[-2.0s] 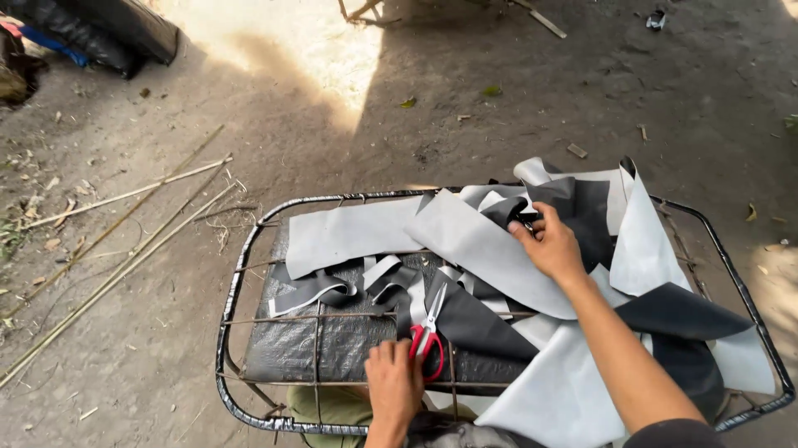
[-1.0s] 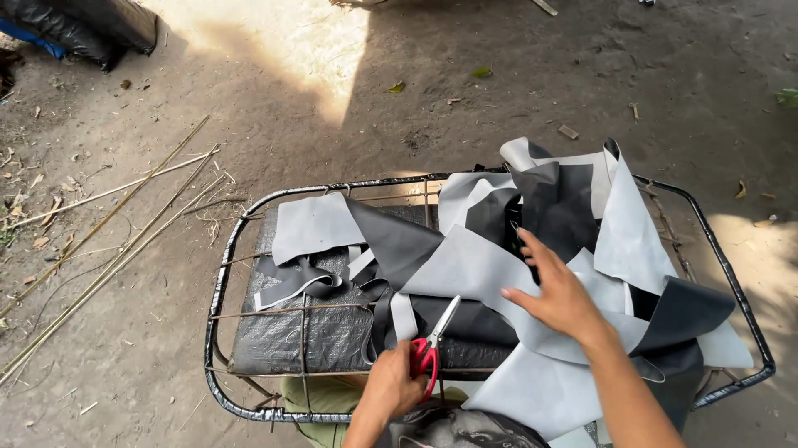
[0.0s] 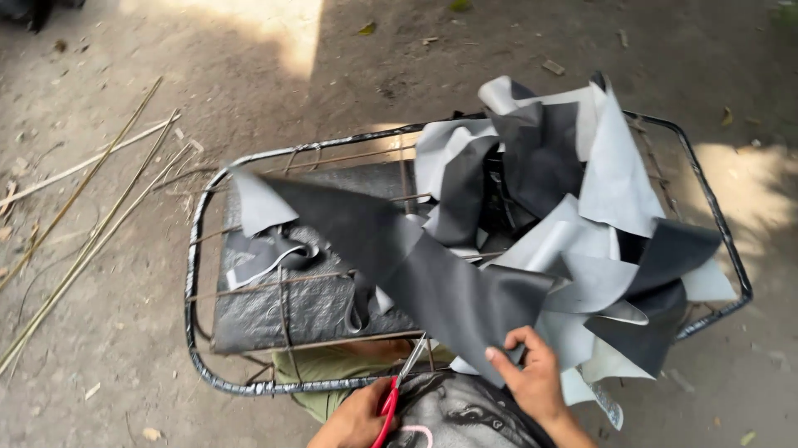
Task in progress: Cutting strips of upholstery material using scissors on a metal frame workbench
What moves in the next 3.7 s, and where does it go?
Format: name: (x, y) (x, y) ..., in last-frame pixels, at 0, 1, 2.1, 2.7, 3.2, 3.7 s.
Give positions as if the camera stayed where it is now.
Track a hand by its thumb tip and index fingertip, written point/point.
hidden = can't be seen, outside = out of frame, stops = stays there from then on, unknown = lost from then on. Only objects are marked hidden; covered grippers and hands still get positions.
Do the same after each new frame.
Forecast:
red-handled scissors: (398, 383) (442, 382) (473, 347) (479, 333) (461, 335) (379, 383)
long grey and black vinyl piece: (368, 243) (372, 256) (351, 265) (352, 263) (345, 270) (345, 270)
wide grey and black vinyl offcut: hidden hidden hidden hidden (538, 313) (495, 226)
left hand: (394, 417)/(401, 394) (438, 398)/(432, 407) (459, 371)/(456, 372) (468, 357)/(466, 358) (471, 358)/(462, 342) (398, 392)/(388, 380)
right hand: (490, 348)/(504, 348) (498, 357)/(525, 306) (510, 357)/(543, 303) (509, 368)/(538, 312) (521, 349)/(549, 296) (482, 277)/(503, 248)

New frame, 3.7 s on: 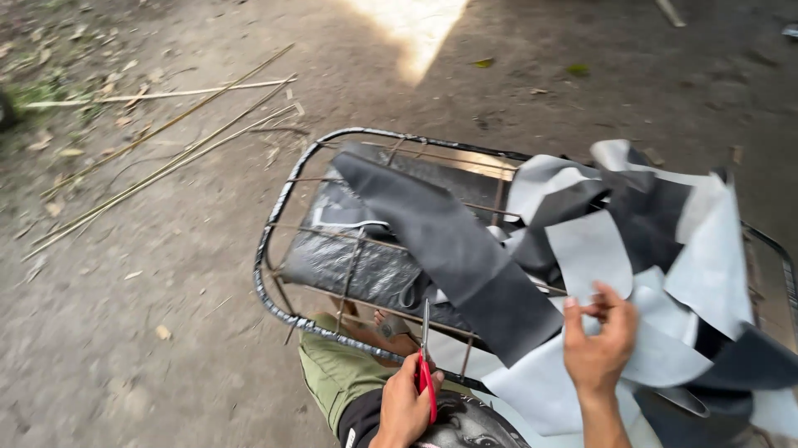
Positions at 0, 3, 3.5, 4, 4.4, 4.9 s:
red-handled scissors: (424, 358) (134, 201) (206, 235) (272, 266) (321, 289) (323, 278)
long grey and black vinyl piece: (446, 249) hidden (357, 123) (356, 181) (355, 173) (348, 184)
wide grey and black vinyl offcut: (591, 261) hidden (553, 273) stops
left hand: (439, 374)/(430, 361) (153, 200)/(145, 197) unknown

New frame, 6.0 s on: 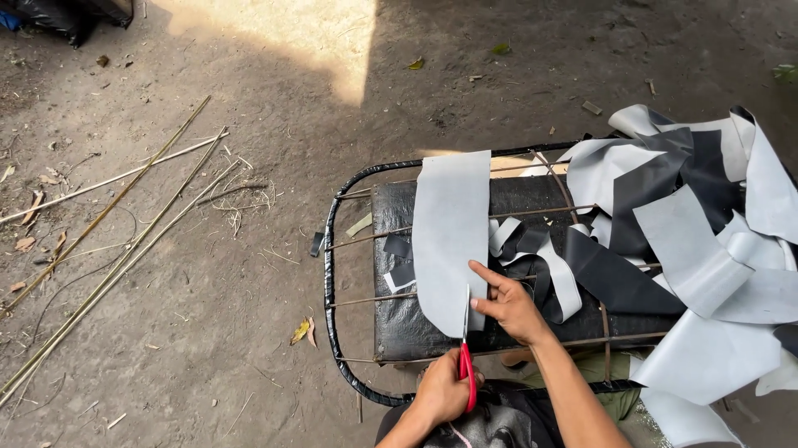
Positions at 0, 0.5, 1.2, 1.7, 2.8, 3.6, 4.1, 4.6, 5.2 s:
long grey and black vinyl piece: (451, 243) (444, 250) (440, 257) (442, 255) (439, 273) (444, 278) (442, 286) (443, 296) (438, 306)
right hand: (471, 304)/(469, 266) (465, 317)/(463, 270) (461, 316)/(467, 263) (468, 315)/(471, 266) (469, 328)/(467, 277) (474, 314)/(470, 275) (472, 324)/(475, 274) (480, 315)/(483, 270) (480, 320)/(482, 273)

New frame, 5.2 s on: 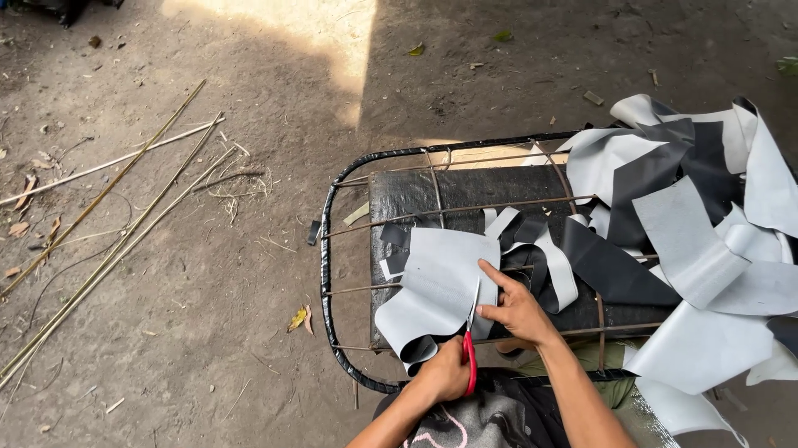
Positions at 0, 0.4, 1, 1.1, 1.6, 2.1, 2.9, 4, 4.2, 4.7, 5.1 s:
red-handled scissors: (469, 335) (471, 336) (470, 331) (468, 327) (474, 327) (474, 329) (491, 318) (406, 301) (430, 292) (410, 325) (436, 333)
long grey and black vinyl piece: (436, 292) (434, 295) (430, 299) (428, 299) (431, 301) (427, 305) (426, 302) (428, 285) (459, 264) (462, 251) (473, 222)
narrow grey vinyl strip: hidden hidden hidden hidden hidden hidden (512, 314) (491, 269) stops
left hand: (479, 359)/(471, 358) (483, 360)/(480, 361) (479, 356)/(470, 362) (480, 353)/(465, 364) (490, 352)/(476, 361) (474, 354)/(474, 358) (506, 343)/(498, 347) (433, 316)/(421, 300) (453, 317)/(446, 294) (436, 343)/(424, 330) (455, 363)/(446, 342)
right hand: (478, 307)/(482, 261) (480, 301)/(482, 262) (477, 299)/(479, 264) (475, 306)/(477, 264) (473, 300)/(485, 258) (469, 299)/(486, 274) (524, 269)/(524, 269) (461, 306)/(471, 297) (498, 236)/(507, 232) (457, 324)/(480, 291) (495, 270)/(498, 251)

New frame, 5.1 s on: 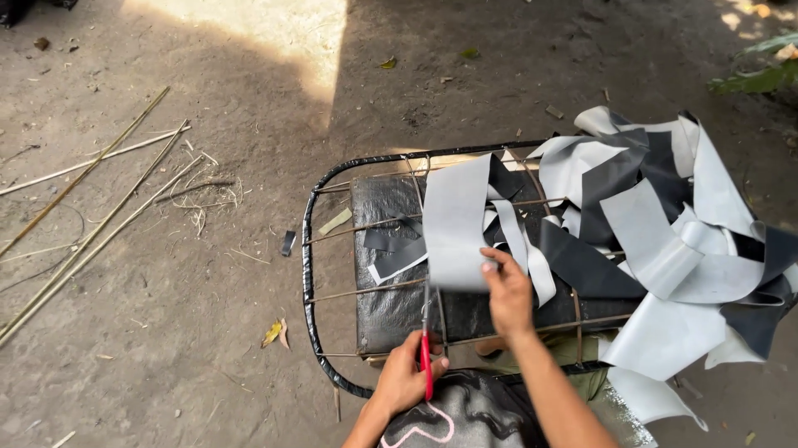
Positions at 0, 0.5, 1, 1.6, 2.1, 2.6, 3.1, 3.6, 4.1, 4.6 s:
red-handled scissors: (425, 337) (443, 338) (442, 324) (440, 332) (444, 333) (447, 330) (455, 334) stops
long grey and black vinyl piece: (456, 227) (461, 216) (454, 225) (449, 237) (442, 245) (445, 248) (452, 252) (446, 262) (449, 267) (450, 273)
left hand: (446, 365)/(436, 345) (463, 374)/(449, 343) (461, 366)/(447, 323) (447, 357)/(439, 343) (447, 357)/(447, 355) (462, 358)/(449, 365) (463, 361)/(457, 358) (454, 360)/(454, 357) (466, 362)/(463, 358) (461, 361)/(459, 358)
right hand: (480, 272)/(482, 254) (474, 258)/(477, 229) (451, 288)/(452, 250) (452, 309)/(458, 246) (451, 302)/(454, 248) (454, 301)/(457, 251) (462, 290)/(460, 261) (463, 307)/(465, 258) (467, 313)/(471, 257) (468, 305)/(467, 260)

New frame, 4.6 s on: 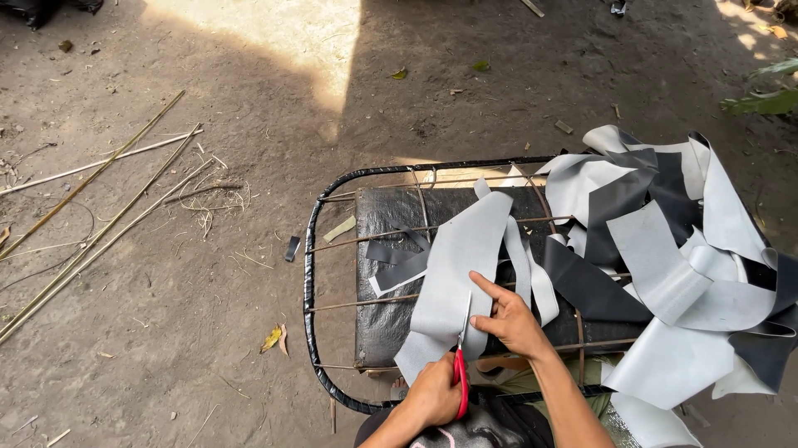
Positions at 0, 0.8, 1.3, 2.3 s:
long grey and black vinyl piece: (454, 286) (456, 285) (456, 289) (448, 310)

